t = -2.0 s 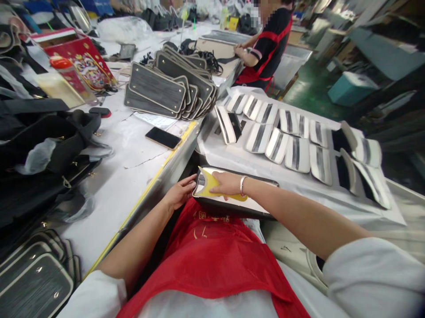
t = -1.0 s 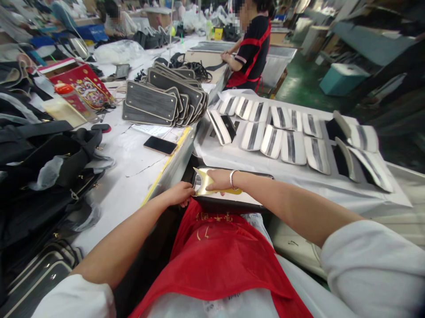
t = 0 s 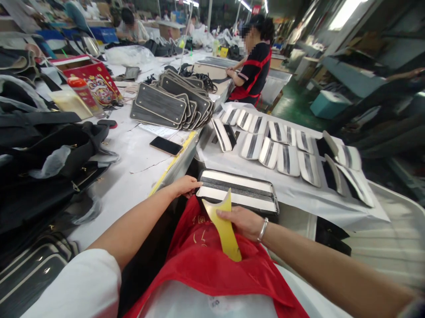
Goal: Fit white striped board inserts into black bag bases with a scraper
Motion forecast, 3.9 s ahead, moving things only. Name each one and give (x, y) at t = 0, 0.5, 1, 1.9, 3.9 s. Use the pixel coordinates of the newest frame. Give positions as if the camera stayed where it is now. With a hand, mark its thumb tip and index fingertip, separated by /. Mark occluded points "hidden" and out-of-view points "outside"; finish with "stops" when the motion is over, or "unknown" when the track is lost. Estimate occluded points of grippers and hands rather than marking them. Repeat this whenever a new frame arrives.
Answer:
yellow forked scraper: (224, 225) (184, 210) (188, 208) (196, 204) (270, 167)
black bag with white striped insert: (238, 193) (235, 191) (235, 186) (240, 184) (237, 191)
left hand: (205, 185)/(196, 188) (194, 173)/(194, 186) (195, 176)/(196, 186) (201, 174)/(199, 183) (204, 175)/(203, 170)
right hand: (216, 208)/(216, 214) (188, 202)/(184, 208) (191, 201)/(187, 205) (197, 198)/(191, 205) (263, 167)/(261, 171)

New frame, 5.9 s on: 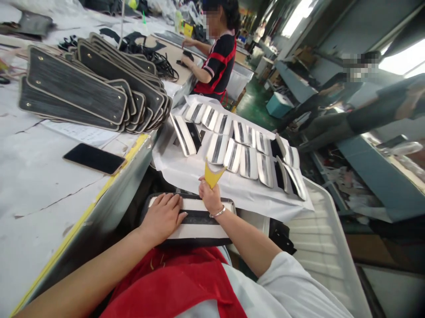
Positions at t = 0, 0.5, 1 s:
yellow forked scraper: (212, 179) (196, 169) (24, 212)
black bag with white striped insert: (191, 219) (177, 224) hidden
left hand: (185, 213)/(183, 200) (139, 226)/(139, 205) outside
right hand: (203, 177)/(203, 178) (178, 177)/(181, 173) (43, 225)/(52, 206)

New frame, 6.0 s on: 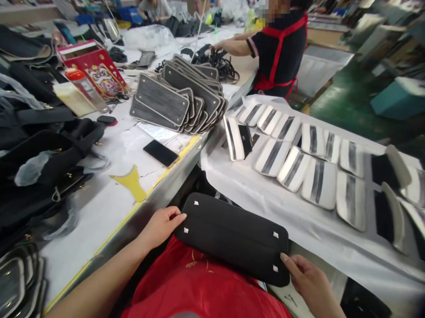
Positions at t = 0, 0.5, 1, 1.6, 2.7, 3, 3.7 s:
black studded base panel: (232, 237) (227, 233) (224, 233) (224, 233) (226, 230) stops
left hand: (186, 216)/(178, 226) (184, 211)/(175, 221) (182, 212)/(174, 220) (181, 213)/(172, 220) (185, 207)/(178, 217) stops
right hand: (280, 253)/(288, 273) (276, 251)/(287, 271) (273, 251)/(285, 271) (272, 252)/(285, 271) (275, 249)/(287, 270) (276, 249)/(287, 270) (272, 247)/(284, 269)

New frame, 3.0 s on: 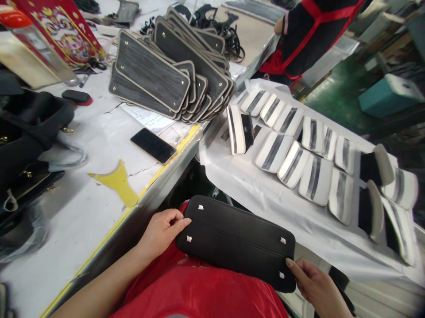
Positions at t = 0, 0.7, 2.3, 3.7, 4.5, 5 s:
black studded base panel: (236, 242) (235, 241) (244, 247) (257, 249) (256, 254) (248, 260)
left hand: (190, 218)/(181, 228) (189, 218)/(179, 228) (220, 228)/(232, 207) (298, 243)/(297, 244) (301, 241)/(296, 240) (306, 252)/(295, 246)
right hand: (285, 258)/(295, 277) (284, 258)/(295, 280) (293, 264)/(303, 278) (297, 238)/(299, 246) (308, 255)/(304, 264) (309, 292)/(303, 306)

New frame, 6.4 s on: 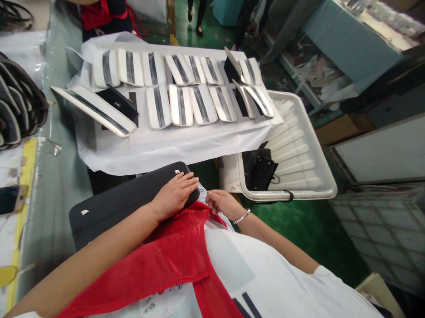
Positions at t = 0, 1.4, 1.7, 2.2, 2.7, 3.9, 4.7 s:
black studded base panel: (131, 208) (142, 205) (143, 205) (138, 206) (132, 205) (134, 207) (113, 206)
left hand: (190, 191)/(201, 186) (179, 165)/(181, 164) (182, 165)/(182, 165) (181, 162)/(181, 163) (185, 198)/(193, 188) (63, 240)/(71, 232) (58, 230)/(61, 243)
right hand: (206, 192)/(207, 202) (188, 186)/(200, 196) (194, 188)/(204, 198) (192, 189)/(203, 200) (193, 191)/(202, 200) (124, 220)/(112, 201) (82, 243)/(65, 218)

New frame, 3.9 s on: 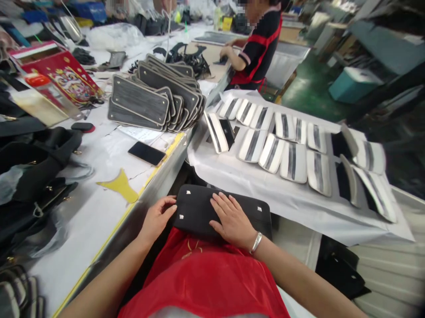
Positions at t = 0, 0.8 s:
black studded base panel: (222, 216) (215, 206)
right hand: (211, 220)/(210, 200) (182, 215)/(182, 191)

